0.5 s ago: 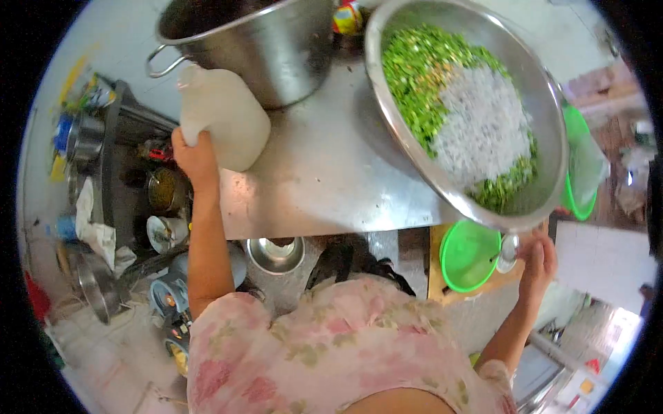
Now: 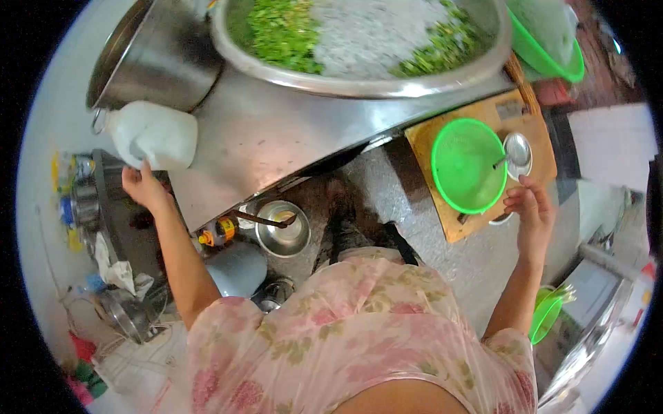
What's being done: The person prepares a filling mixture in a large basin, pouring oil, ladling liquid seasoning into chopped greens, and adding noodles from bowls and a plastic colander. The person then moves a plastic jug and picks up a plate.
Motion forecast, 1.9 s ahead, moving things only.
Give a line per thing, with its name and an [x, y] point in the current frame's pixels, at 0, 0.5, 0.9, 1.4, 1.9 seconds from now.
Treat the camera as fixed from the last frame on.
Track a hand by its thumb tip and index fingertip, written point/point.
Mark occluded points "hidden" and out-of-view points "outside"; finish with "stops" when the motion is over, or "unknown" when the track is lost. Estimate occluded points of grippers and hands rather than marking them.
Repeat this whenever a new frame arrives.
white plate with red fruit print: hidden hidden [342, 118] [353, 143] [432, 214]
metal spoon: hidden hidden hidden [355, 142] [440, 207]
left hand: [147, 160]/[135, 160] [361, 191]/[358, 184] [329, 125]/[335, 126] [342, 168]/[340, 160] [404, 233]/[405, 218]
right hand: [527, 191]/[520, 180] [491, 257]/[486, 253] [444, 261]/[439, 260] [442, 245]/[438, 242] [427, 236]/[426, 230]

